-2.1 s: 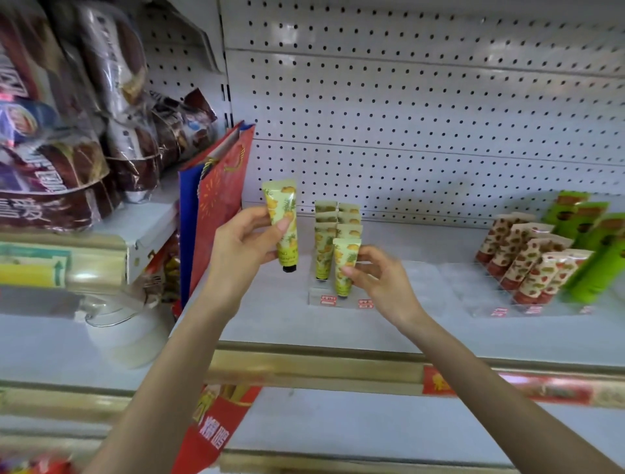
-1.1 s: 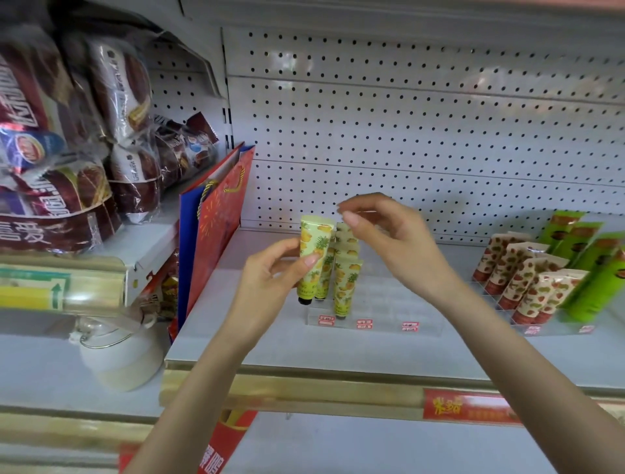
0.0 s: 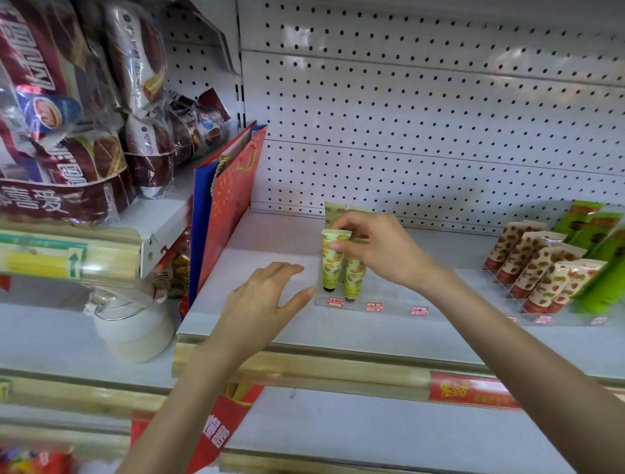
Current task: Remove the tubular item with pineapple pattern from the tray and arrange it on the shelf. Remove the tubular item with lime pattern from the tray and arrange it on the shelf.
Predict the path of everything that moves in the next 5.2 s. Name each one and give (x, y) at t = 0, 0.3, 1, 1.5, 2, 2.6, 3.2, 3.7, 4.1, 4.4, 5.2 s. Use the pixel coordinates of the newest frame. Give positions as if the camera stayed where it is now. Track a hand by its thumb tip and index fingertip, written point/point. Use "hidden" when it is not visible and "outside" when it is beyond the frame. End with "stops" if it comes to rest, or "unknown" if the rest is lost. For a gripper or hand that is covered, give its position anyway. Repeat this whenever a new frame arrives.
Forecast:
left hand: (313, 284)/(304, 262) (312, 284)/(306, 264) (312, 285)/(305, 265) (309, 285)/(303, 264) (329, 265)/(315, 220) (571, 347)/(513, 261) outside outside outside outside outside
right hand: (329, 244)/(328, 238) (324, 252)/(322, 245) (321, 253)/(323, 247) (325, 249)/(329, 241) (406, 240)/(411, 220) (602, 363)/(624, 315) outside outside outside outside outside

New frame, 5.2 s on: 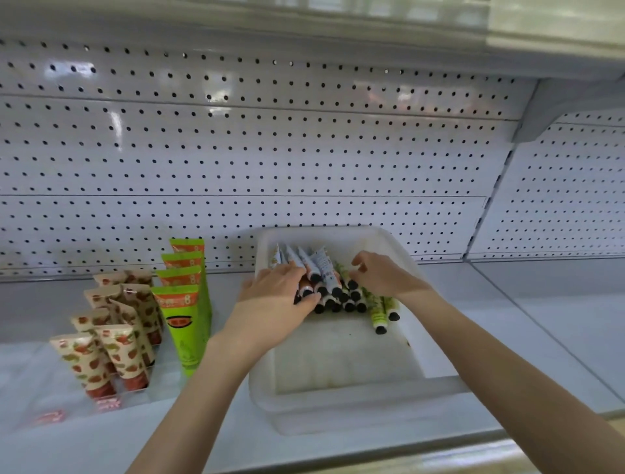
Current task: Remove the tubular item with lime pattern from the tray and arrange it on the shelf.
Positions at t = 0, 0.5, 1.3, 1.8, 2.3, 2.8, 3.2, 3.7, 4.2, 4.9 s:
lime-pattern tube: hidden (365, 289) (326, 237) (315, 245) (306, 253) (302, 257) (281, 239) (208, 269) outside outside
lime-pattern tube: (391, 306) (391, 306) (391, 306) (391, 306) (391, 306) (375, 290) (362, 267) (239, 296) hidden hidden
left hand: (319, 285)/(309, 265) (328, 283)/(320, 263) (331, 228)/(330, 225) (324, 237)/(323, 229) (314, 243)/(313, 237) (310, 248)/(311, 239) (289, 232)/(288, 215) (217, 259)/(219, 234) outside outside
right hand: (350, 266)/(352, 260) (341, 275)/(357, 285) (338, 270)/(339, 258) (348, 260)/(349, 256) (374, 290)/(384, 274) (367, 274)/(373, 277) (362, 240)/(360, 241) (281, 234)/(296, 226) (94, 324)/(130, 306) outside

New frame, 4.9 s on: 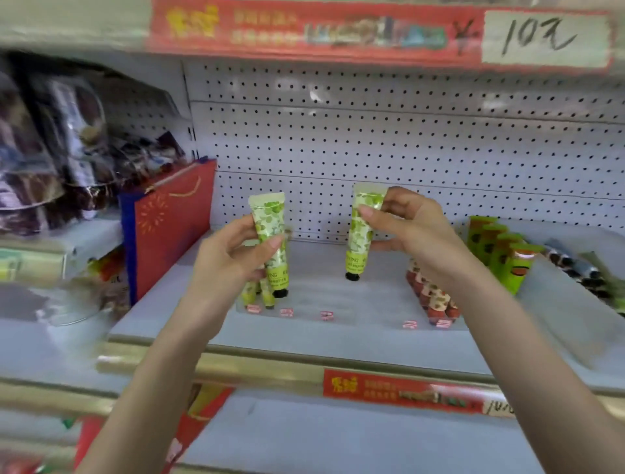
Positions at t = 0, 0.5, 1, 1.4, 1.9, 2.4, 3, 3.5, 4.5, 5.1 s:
lime-pattern tube: (272, 244) (259, 223) (272, 206) (262, 207) (262, 211) (290, 225) (323, 247) (353, 235) (348, 254) (348, 251)
lime-pattern tube: (362, 231) (331, 230) (329, 238) (325, 245) (328, 252) stops
left hand: (281, 235)/(282, 220) (267, 217)/(265, 207) (279, 203)/(280, 194) (271, 206)/(271, 194) (270, 210)/(276, 201) (301, 231)/(302, 216) (335, 254)/(328, 244) (331, 289)/(330, 279) (330, 318)/(326, 306) (328, 321)/(325, 313)
right hand: (359, 210)/(358, 207) (334, 220)/(337, 220) (330, 232)/(333, 230) (326, 240)/(329, 236) (327, 247)/(327, 241) (351, 209)/(347, 205) (334, 236)/(339, 220) (358, 227)/(360, 218) (348, 243)/(350, 235) (365, 234)/(359, 225)

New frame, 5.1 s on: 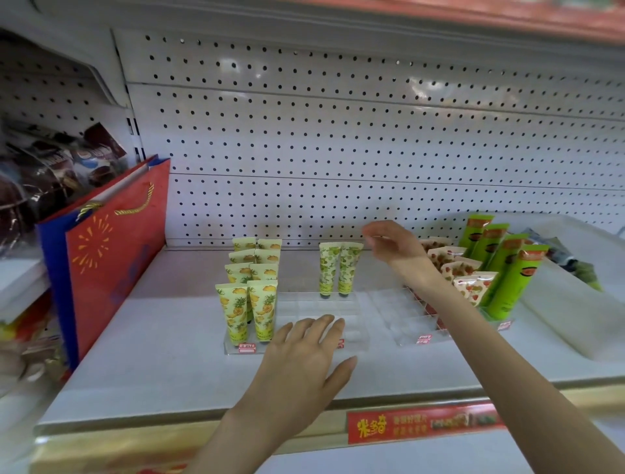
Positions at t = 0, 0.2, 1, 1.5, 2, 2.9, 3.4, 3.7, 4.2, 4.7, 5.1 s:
lime-pattern tube: hidden hidden (588, 278) (588, 278) (589, 282) (579, 226) (580, 224) (570, 230) stops
lime-pattern tube: hidden hidden hidden hidden hidden hidden hidden outside (614, 249) (623, 245) outside
left hand: (352, 359)/(339, 343) (358, 336)/(359, 294) (531, 238)/(501, 202) outside/(611, 232) outside/(590, 241) (606, 228)/(593, 228) (619, 217)/(618, 214) (603, 226)/(597, 225) (601, 228)/(595, 227) (606, 230)/(599, 228) (601, 227)/(596, 224)
right hand: (369, 243)/(361, 233) (395, 228)/(384, 222) outside outside (612, 274)/(607, 269) (599, 244)/(586, 235) (610, 237)/(596, 236) (600, 231)/(588, 226) (556, 254)/(579, 253) (564, 260)/(571, 259) (575, 260)/(572, 260)

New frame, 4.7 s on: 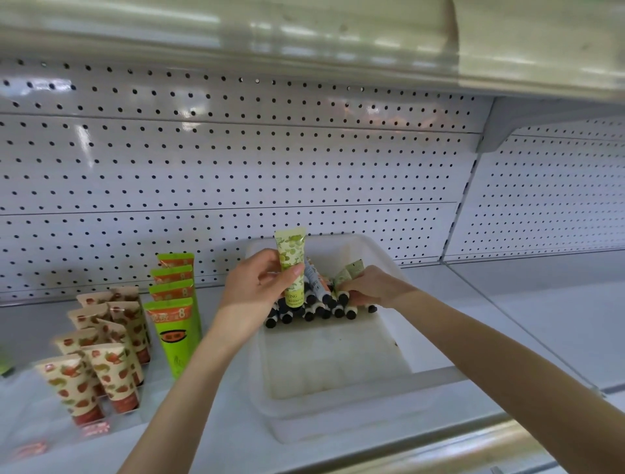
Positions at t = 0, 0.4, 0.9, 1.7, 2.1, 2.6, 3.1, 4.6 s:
lime-pattern tube: (292, 269) (282, 268) (274, 253) (185, 279) outside outside outside outside
lime-pattern tube: (347, 279) (341, 275) (334, 253) (287, 327) (211, 422) outside outside outside
left hand: (300, 266)/(299, 262) (290, 263)/(290, 259) (281, 248)/(282, 247) (194, 267)/(197, 261) outside outside outside outside
right hand: (339, 291)/(342, 291) (342, 292)/(341, 292) (329, 257)/(331, 256) (306, 283)/(311, 277) (243, 330)/(258, 304) outside outside outside

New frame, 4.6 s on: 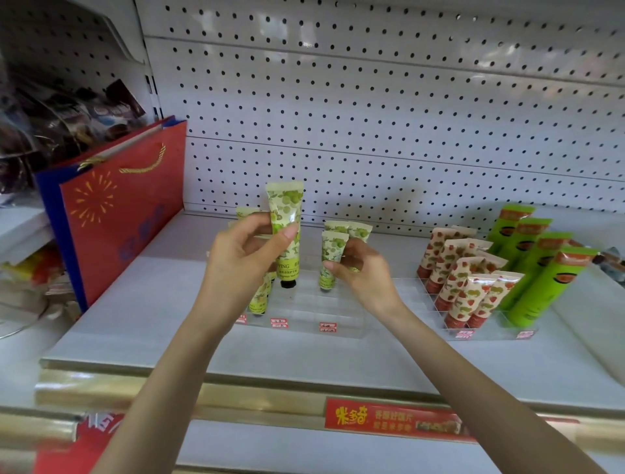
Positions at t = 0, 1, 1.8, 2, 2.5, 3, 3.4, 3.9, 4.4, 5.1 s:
lime-pattern tube: (286, 234) (353, 267) (367, 253) (358, 257) (355, 264) (356, 264) (356, 261) (356, 261) (356, 261) hidden
left hand: (295, 224)/(296, 220) (366, 270)/(353, 255) (357, 314)/(336, 282) (359, 331)/(336, 282) (358, 334)/(328, 294) (353, 338)/(331, 282) (379, 315)/(355, 264) (555, 333)/(509, 253) outside outside
right hand: (324, 261)/(330, 247) (372, 240)/(368, 227) (369, 240)/(377, 230) (357, 243)/(363, 234) (354, 251)/(360, 242) (354, 251)/(358, 241) (397, 234)/(387, 224) (595, 318)/(584, 270) outside outside

